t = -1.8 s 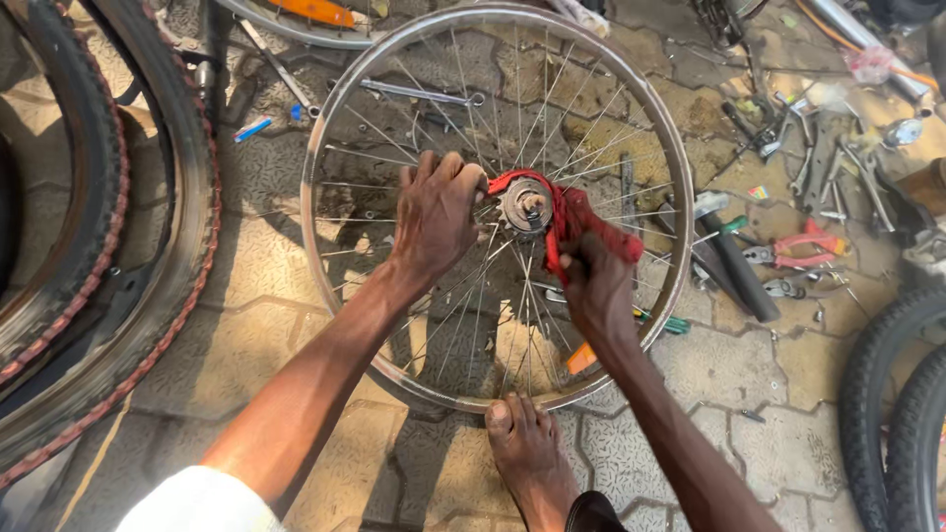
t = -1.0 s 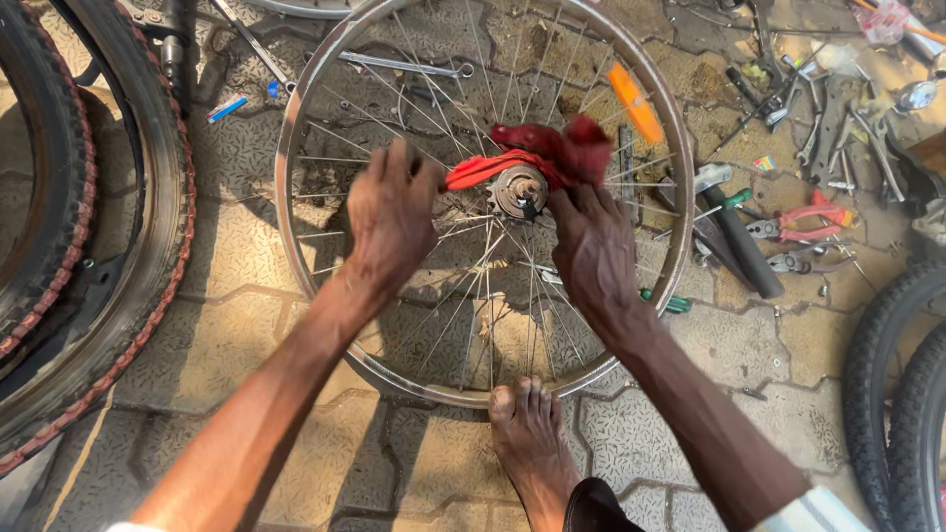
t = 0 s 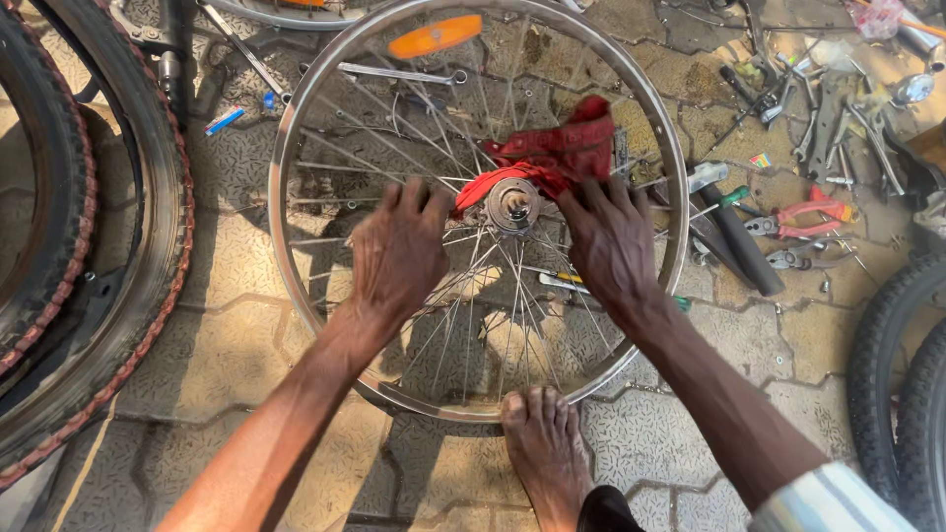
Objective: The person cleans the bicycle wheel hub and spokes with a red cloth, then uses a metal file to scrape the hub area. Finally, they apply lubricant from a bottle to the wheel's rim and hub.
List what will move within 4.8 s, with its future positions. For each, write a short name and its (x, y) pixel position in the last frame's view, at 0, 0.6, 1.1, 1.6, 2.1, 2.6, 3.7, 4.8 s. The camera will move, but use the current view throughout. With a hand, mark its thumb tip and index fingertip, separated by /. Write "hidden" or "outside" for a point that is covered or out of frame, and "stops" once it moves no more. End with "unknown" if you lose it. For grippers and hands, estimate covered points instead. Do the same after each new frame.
bare silver bicycle wheel with sprocket and orange reflector: (482, 204) (472, 206) (478, 192) (475, 196) (478, 197) (475, 195) (475, 211) (584, 161)
red cloth: (550, 155) (561, 215) (535, 145) (565, 246) (573, 213) (569, 209) hidden (885, 355)
left hand: (433, 223)/(441, 214) (448, 173)/(447, 173) (425, 209)/(431, 205) (495, 146)/(489, 141) (472, 162)/(460, 166) (474, 141)/(468, 146) (289, 245)/(286, 252) unknown
right hand: (573, 214)/(560, 208) (548, 281)/(540, 274) (576, 220)/(559, 210) (554, 307)/(542, 304) (584, 272)/(575, 266) (560, 291)/(546, 274) (488, 415)/(495, 391) (561, 282)/(556, 256)

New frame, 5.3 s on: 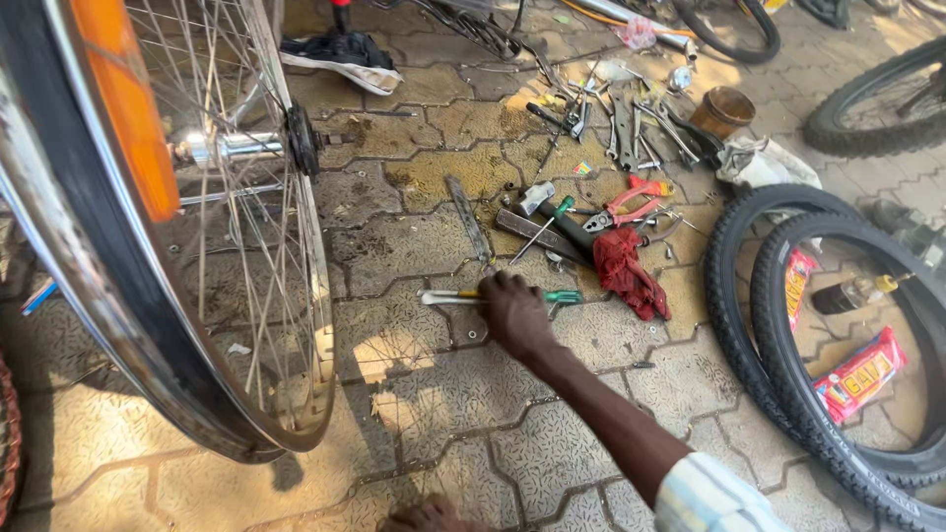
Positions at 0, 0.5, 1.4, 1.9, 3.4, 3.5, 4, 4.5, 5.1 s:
bare silver bicycle wheel with sprocket and orange reflector: (372, 195) (405, 164) (359, 126) (341, 146) (381, 111) (372, 109) (371, 143) (154, 189) (206, 153)
black rubber rim strip: (414, 236) (461, 171) (465, 96) (522, 96) (507, 83) (506, 81) (469, 180) (592, 126) (714, 74)
right hand: (483, 312)/(490, 308) (568, 256)/(559, 247) (516, 204)/(524, 173) (531, 161)/(566, 143) (541, 177)/(564, 163) (543, 172)/(567, 155) (492, 229)/(478, 196) (577, 222)/(587, 205) (835, 75)/(871, 40)

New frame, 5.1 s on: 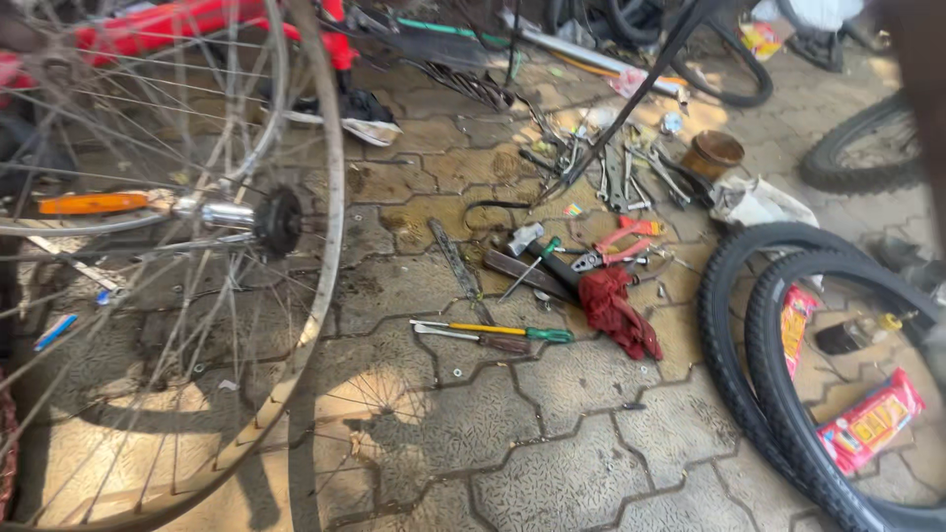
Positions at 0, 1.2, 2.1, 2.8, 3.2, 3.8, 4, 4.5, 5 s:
bare silver bicycle wheel with sprocket and orange reflector: (163, 222) (142, 195) (174, 214) (199, 129) (232, 152) (275, 142) (276, 139) (275, 132) (237, 155)
black rubber rim strip: (621, 118) (636, 238) stops
plastic oil bottle with yellow cap: (850, 335) hidden hidden hidden outside hidden hidden hidden outside
left hand: (244, 39)/(228, 35) outside/(184, 4) outside (311, 223)/(235, 159) (322, 220)/(218, 110) (370, 271)/(298, 170) (372, 266)/(303, 164) (369, 261)/(299, 161) (320, 170)/(198, 41)

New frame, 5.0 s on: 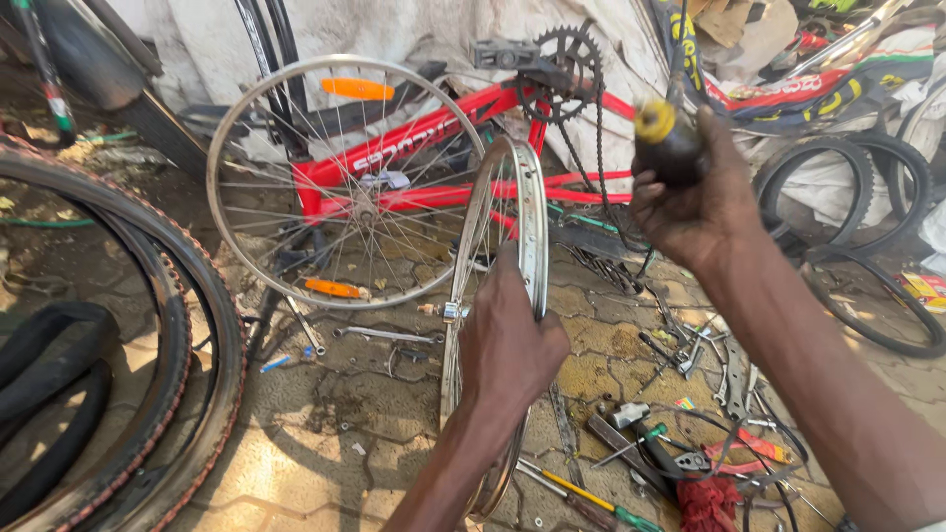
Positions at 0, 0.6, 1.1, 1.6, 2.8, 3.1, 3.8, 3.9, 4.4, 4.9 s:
plastic oil bottle with yellow cap: (670, 143) (605, 107) (610, 111) (615, 125) (633, 126) (618, 102) (620, 114) (613, 118) (613, 114) (629, 129)
left hand: (533, 324)/(497, 246) (528, 302)/(487, 230) (532, 303)/(487, 232) (531, 301)/(496, 232) (532, 327)/(489, 257) (536, 333)/(493, 262) (528, 316)/(500, 249) (524, 310)/(500, 246) (532, 305)/(502, 250) (527, 333)/(489, 252)
right hand: (700, 104)/(657, 134) (574, 127)/(644, 69) (577, 127)/(648, 75) (575, 154)/(644, 87) (606, 121)/(651, 105) (574, 116)/(644, 70) (589, 125)/(644, 93) (585, 128)/(639, 91) (578, 128)/(639, 77) (612, 119)/(650, 113)

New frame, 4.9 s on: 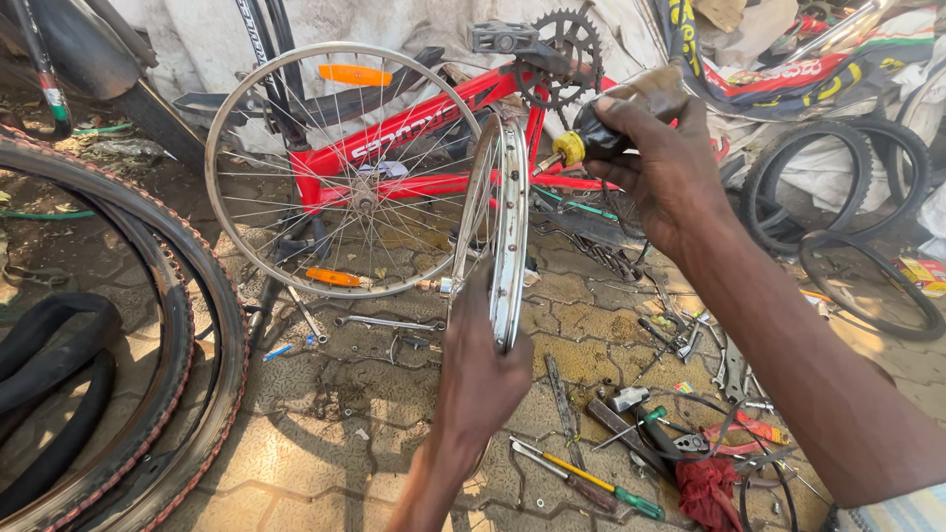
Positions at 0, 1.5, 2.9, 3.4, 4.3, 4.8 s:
bare silver bicycle wheel with sprocket and orange reflector: (488, 281) (487, 293) (484, 289) (485, 286) (488, 305) (488, 303)
plastic oil bottle with yellow cap: (624, 115) (605, 104) (592, 114) (603, 127) (607, 93) (605, 99)
left hand: (526, 321)/(487, 241) (524, 291)/(494, 228) (523, 304)/(482, 228) (522, 349)/(482, 271) (527, 337)/(486, 262) (528, 330)/(489, 254)
right hand: (607, 105)/(645, 99) (576, 110)/(626, 82) (563, 122)/(615, 90) (590, 111)/(620, 99) (573, 104)/(633, 64) (575, 108)/(628, 74)

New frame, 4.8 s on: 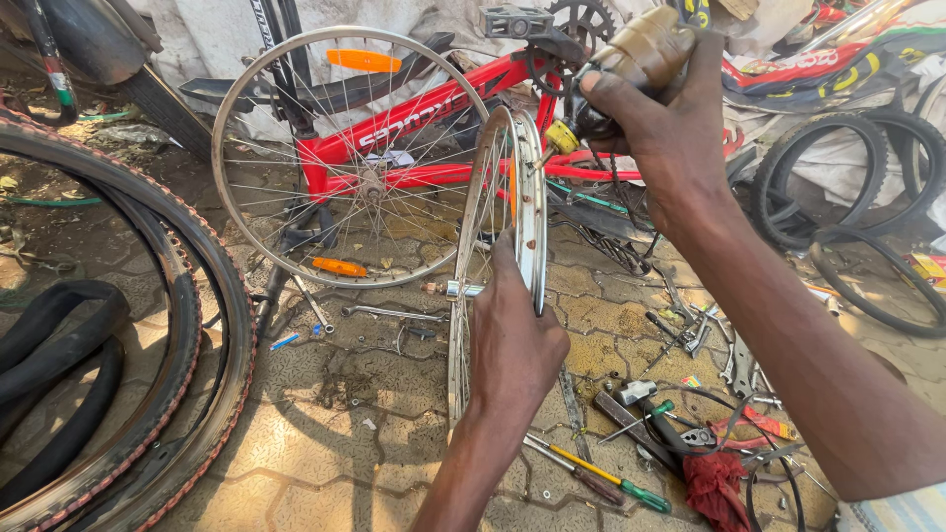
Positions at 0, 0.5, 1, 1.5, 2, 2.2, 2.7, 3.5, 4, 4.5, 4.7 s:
bare silver bicycle wheel with sprocket and orange reflector: (497, 287) (494, 280) (490, 269) (503, 288) (498, 287) (498, 283) (500, 281) (497, 303) (497, 295) stops
plastic oil bottle with yellow cap: (627, 71) (615, 76) (622, 93) (637, 57) (628, 53) (618, 67) (619, 66) (633, 75) (636, 48) (627, 45) (629, 44)
left hand: (537, 315)/(498, 236) (531, 298)/(494, 222) (519, 335)/(487, 247) (539, 343)/(507, 256) (538, 332)/(504, 249) (539, 326)/(506, 247) (542, 319)/(506, 242) (532, 365)/(502, 275) (541, 348)/(499, 264) (547, 345)/(504, 264) (546, 340)/(505, 260)
right hand: (594, 80)/(652, 44) (577, 84)/(634, 46) (601, 86)/(641, 71) (599, 65)/(668, 27) (588, 72)/(665, 12) (578, 83)/(650, 18) (583, 89)/(652, 21) (612, 70)/(662, 52) (600, 61)/(672, 19) (587, 59)/(664, 8) (584, 58)/(659, 2)

